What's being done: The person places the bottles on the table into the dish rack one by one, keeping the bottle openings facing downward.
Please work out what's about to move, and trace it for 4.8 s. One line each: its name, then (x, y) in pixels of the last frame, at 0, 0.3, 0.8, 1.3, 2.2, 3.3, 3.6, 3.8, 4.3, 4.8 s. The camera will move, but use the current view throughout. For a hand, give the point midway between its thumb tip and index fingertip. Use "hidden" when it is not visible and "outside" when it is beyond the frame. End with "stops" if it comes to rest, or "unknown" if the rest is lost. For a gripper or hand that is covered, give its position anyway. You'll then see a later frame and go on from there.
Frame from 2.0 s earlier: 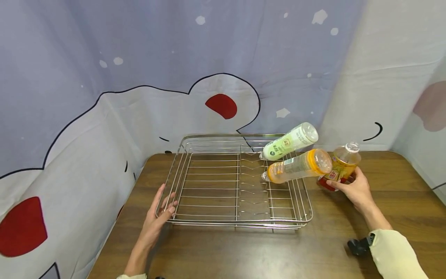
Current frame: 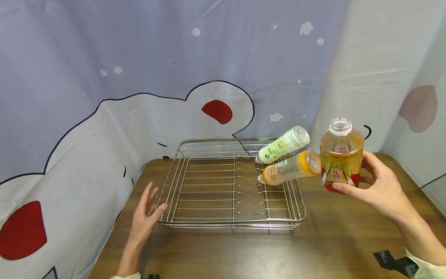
plastic bottle with red and yellow label: (341, 159) (325, 161) (296, 169) (277, 183) (270, 192) (271, 210) (273, 214) (272, 212) (270, 198) (277, 196)
left hand: (158, 192) (161, 186) (204, 180) (237, 179) (245, 187) (248, 190) (251, 194) (250, 197) (242, 188) (239, 189)
right hand: (335, 168) (322, 170) (296, 177) (281, 188) (280, 192) (272, 199) (274, 199) (276, 198) (293, 202) (302, 197)

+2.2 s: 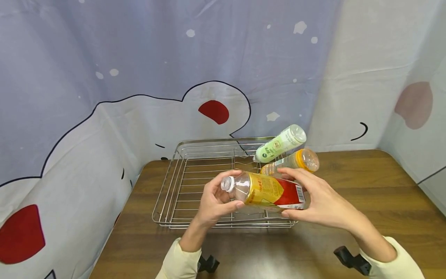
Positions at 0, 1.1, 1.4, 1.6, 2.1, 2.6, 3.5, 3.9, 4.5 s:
plastic bottle with red and yellow label: (267, 191) (268, 208) (270, 213) (269, 211) (267, 197) (273, 195) (301, 191) (295, 195) (290, 199)
left hand: (241, 187) (244, 189) (247, 193) (246, 196) (239, 188) (235, 189) (159, 196) (168, 197) (167, 199)
right hand: (276, 190) (268, 198) (271, 197) (273, 197) (290, 200) (299, 195) (310, 186) (298, 189) (292, 192)

